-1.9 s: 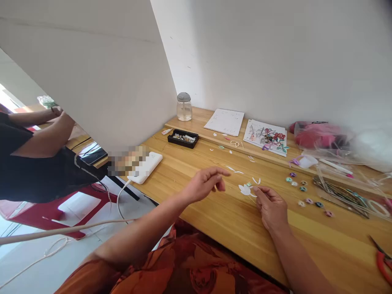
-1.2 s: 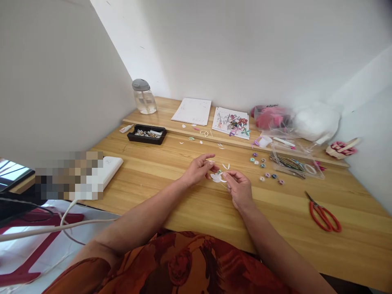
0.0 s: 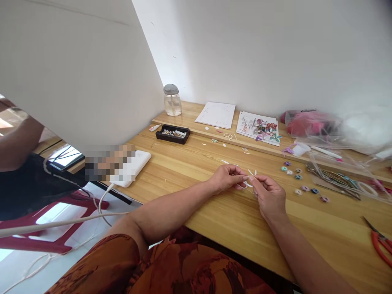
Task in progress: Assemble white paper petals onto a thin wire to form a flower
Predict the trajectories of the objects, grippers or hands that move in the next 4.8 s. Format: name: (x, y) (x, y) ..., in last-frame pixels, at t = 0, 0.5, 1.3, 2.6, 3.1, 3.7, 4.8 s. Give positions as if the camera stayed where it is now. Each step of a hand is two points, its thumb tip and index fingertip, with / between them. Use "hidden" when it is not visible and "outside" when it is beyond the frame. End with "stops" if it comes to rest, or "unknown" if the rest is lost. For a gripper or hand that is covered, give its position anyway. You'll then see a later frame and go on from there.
right hand: (250, 177)/(251, 179) (249, 175)/(249, 179) (252, 176)/(250, 179) (249, 176)/(248, 178) (246, 177)/(246, 179) (246, 184)/(243, 184) (245, 180)/(248, 183)

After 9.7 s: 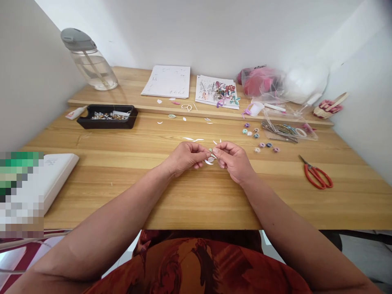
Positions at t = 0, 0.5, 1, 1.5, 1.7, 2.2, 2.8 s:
left hand: (213, 155)/(210, 157) (210, 145)/(204, 149) (209, 150)/(204, 153) (214, 156)/(209, 158) (212, 149)/(208, 152) (211, 153)/(206, 155) (212, 151)/(210, 155)
right hand: (213, 150)/(216, 151) (207, 152)/(210, 154) (213, 157)/(210, 156) (215, 150)/(215, 151) (211, 150)/(213, 152) (214, 155)/(211, 156) (208, 153)/(212, 155)

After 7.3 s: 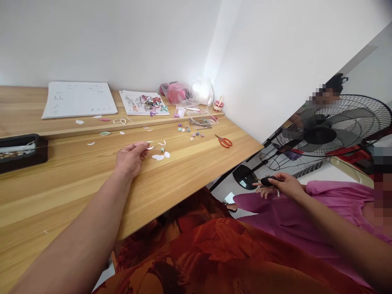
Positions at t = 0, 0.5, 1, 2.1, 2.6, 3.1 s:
black sunglasses: hidden (268, 184) hidden (265, 195) (262, 199) (256, 201)

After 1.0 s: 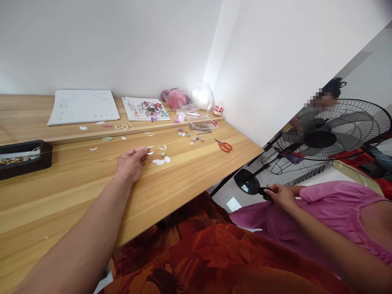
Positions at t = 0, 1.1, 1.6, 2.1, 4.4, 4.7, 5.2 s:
black sunglasses: hidden (266, 200) (263, 203) (257, 206) hidden hidden hidden

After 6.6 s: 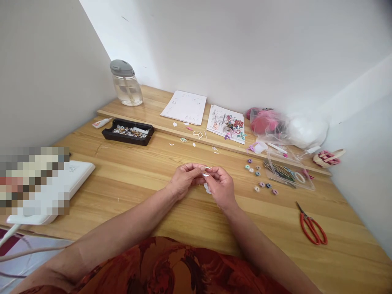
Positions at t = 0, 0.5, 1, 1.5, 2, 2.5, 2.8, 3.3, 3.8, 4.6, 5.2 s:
thin wire with white paper petal strip: (206, 173) (205, 173) (204, 171) (202, 168) (200, 167) (204, 173) (205, 175) (204, 174) (204, 174) (208, 177) (207, 179)
green thread bobbin: (216, 184) (216, 184) (216, 184) (216, 184) (214, 183) (241, 189) (241, 190) (243, 193) (244, 195) stops
left hand: (205, 167)/(205, 169) (206, 168)/(204, 170) (203, 165)/(202, 167) (201, 162)/(201, 164) (200, 161)/(199, 162) (205, 168)/(203, 169) (205, 168)/(204, 170) (205, 169)/(204, 170) (206, 168)/(204, 169) (208, 172)/(207, 174) (209, 172)/(207, 174)
right hand: (204, 172)/(207, 173) (205, 173)/(206, 175) (202, 176)/(205, 180) (222, 174)/(220, 170) (213, 184)/(211, 180) (242, 190)/(239, 186) (240, 190)/(237, 184) (235, 193)/(232, 186) (241, 194)/(241, 186) (207, 174)/(209, 168) (210, 173)/(211, 173)

